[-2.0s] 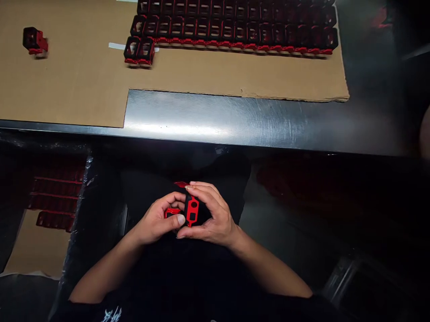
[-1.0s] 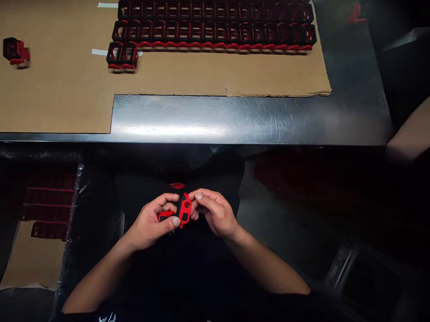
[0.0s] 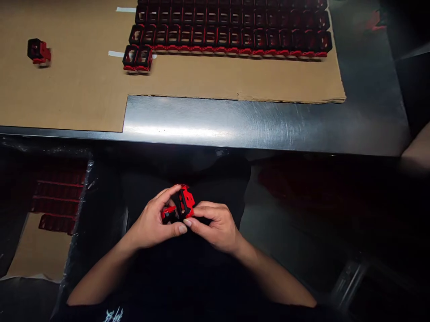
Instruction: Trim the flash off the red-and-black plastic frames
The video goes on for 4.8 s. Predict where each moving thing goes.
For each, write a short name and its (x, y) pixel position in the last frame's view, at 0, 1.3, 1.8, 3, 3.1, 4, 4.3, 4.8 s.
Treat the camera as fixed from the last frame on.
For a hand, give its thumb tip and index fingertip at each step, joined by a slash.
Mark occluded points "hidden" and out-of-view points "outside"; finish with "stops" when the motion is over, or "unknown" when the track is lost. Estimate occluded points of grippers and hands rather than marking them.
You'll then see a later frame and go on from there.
red-and-black plastic frame: (185, 202) (190, 216) (185, 208) (185, 223) (185, 224) (186, 227) stops
red-and-black plastic frame: (169, 214) (173, 227) (170, 216) (173, 227) (173, 228) (173, 234) stops
left hand: (185, 223)/(182, 186) (186, 226)/(166, 221) (190, 229)/(169, 183) (196, 238)/(181, 204) (196, 236)/(184, 207) (195, 238)/(184, 211) stops
right hand: (185, 220)/(183, 222) (192, 222)/(187, 208) (190, 209)/(183, 202) (192, 219)/(186, 220) (193, 220)/(186, 222) (194, 223)/(186, 232) (195, 224)/(187, 230) (197, 220)/(190, 224)

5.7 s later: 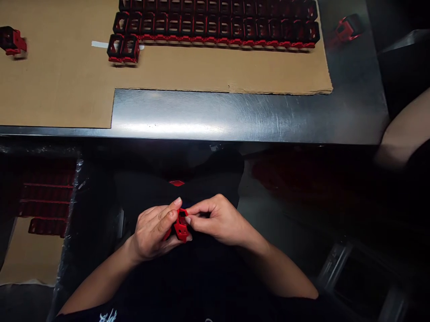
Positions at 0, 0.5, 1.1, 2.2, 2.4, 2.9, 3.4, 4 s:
red-and-black plastic frame: (181, 224) (182, 223) (178, 222) (177, 207) (182, 204) (160, 214) (50, 208) (22, 236)
red-and-black plastic frame: (167, 233) (168, 231) (163, 225) (163, 217) (158, 217) (148, 219) hidden hidden
left hand: (189, 233)/(178, 211) (190, 233)/(177, 208) (190, 249)/(170, 195) (182, 235)/(167, 195) (167, 229)/(172, 203) (163, 226)/(164, 205) (60, 216)/(56, 208) (21, 231)/(15, 234)
right hand: (185, 219)/(178, 223) (183, 216)/(181, 221) (188, 204)/(180, 213) (187, 213)/(187, 201) (192, 207)/(192, 190) (172, 210)/(168, 191) (167, 198)/(167, 191) (164, 196)/(169, 191)

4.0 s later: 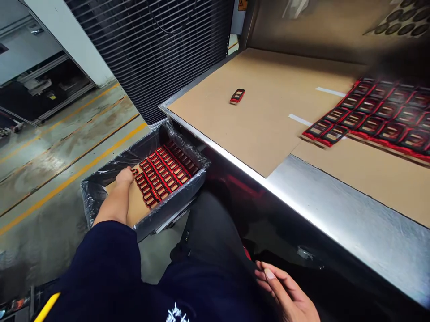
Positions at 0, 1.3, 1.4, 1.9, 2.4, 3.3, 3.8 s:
red-and-black plastic frame: (134, 174) (165, 187) stops
red-and-black plastic frame: hidden outside outside outside outside (299, 319) (302, 321)
left hand: (138, 171)/(134, 170) outside/(323, 316) outside/(323, 318) outside outside/(307, 306) (282, 321)/(294, 300) outside/(297, 301)
right hand: (264, 270)/(260, 264) outside/(316, 302) outside/(313, 302) outside/(308, 301) outside outside outside

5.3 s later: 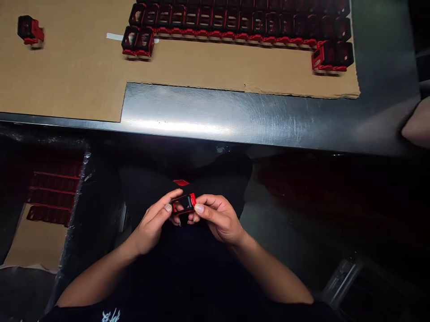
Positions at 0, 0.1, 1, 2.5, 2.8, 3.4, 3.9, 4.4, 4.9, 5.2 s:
red-and-black plastic frame: (183, 205) (183, 205) (175, 208) (181, 216) (182, 218) (180, 223) (179, 219) (180, 214) (177, 209) (177, 209)
left hand: (172, 202)/(182, 190) (172, 200)/(180, 189) (185, 222)/(171, 184) (187, 231)/(190, 195) (184, 231)/(190, 197) (176, 233)/(191, 201) (180, 234)/(188, 199) (184, 231)/(185, 195) (185, 221)/(173, 191) (185, 221)/(171, 192)
right hand: (195, 206)/(192, 213) (193, 208)/(191, 214) (186, 220)/(178, 218) (188, 212)/(185, 213) (189, 214)/(184, 213) (185, 222)/(182, 221) (186, 219)/(180, 221) (186, 213)/(178, 214) (184, 204)/(174, 199) (184, 201)/(174, 199)

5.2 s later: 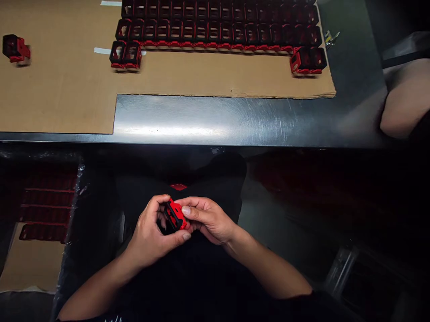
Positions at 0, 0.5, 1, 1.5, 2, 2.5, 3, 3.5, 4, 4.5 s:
red-and-black plastic frame: (175, 216) (137, 180) (77, 107) (30, 51) stops
red-and-black plastic frame: (301, 61) (301, 61) (301, 61) (301, 61) (301, 61) (301, 56) (191, 176) (185, 214) (193, 210) (192, 210)
red-and-black plastic frame: (318, 60) (318, 60) (318, 60) (318, 60) (318, 60) (250, 130) (192, 190) (174, 213) (176, 216) (174, 219)
left hand: (185, 228)/(169, 199) (144, 187)/(131, 154) unknown
right hand: (182, 208)/(172, 206) (185, 200)/(178, 198) (203, 189)/(198, 191) (195, 189)/(192, 192) (223, 180)/(216, 181) (301, 57)/(305, 54) (187, 205)/(180, 195) (179, 234)/(180, 189) (189, 222)/(187, 187) (192, 222)/(186, 190)

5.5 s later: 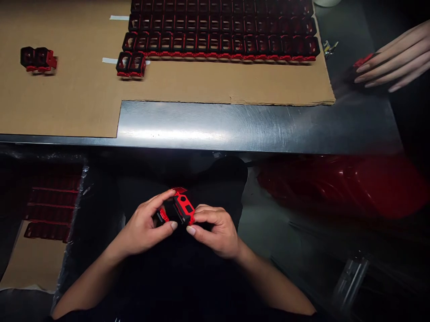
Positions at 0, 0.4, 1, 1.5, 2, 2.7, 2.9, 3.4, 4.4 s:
red-and-black plastic frame: (184, 209) (184, 211) (187, 216) (194, 220) (192, 219) (185, 220) (179, 222) (185, 229) (183, 232)
red-and-black plastic frame: (163, 216) (169, 220) (173, 221) (175, 228) (174, 226) (173, 224) (165, 226) (172, 235) (170, 237)
left hand: (175, 220)/(177, 190) (187, 230)/(178, 188) (186, 223)/(180, 192) (183, 228)/(172, 213) (193, 237)/(182, 193) (182, 242)/(188, 201) (184, 244)/(175, 200) (188, 234)/(180, 221) (187, 239)/(178, 222)
right hand: (187, 228)/(185, 228) (187, 226)/(181, 229) (191, 228)/(188, 207) (192, 229)/(185, 210) (197, 215)/(184, 208) (191, 225)/(180, 226) (195, 220)/(186, 209) (189, 222)/(184, 223) (189, 226)/(182, 227)

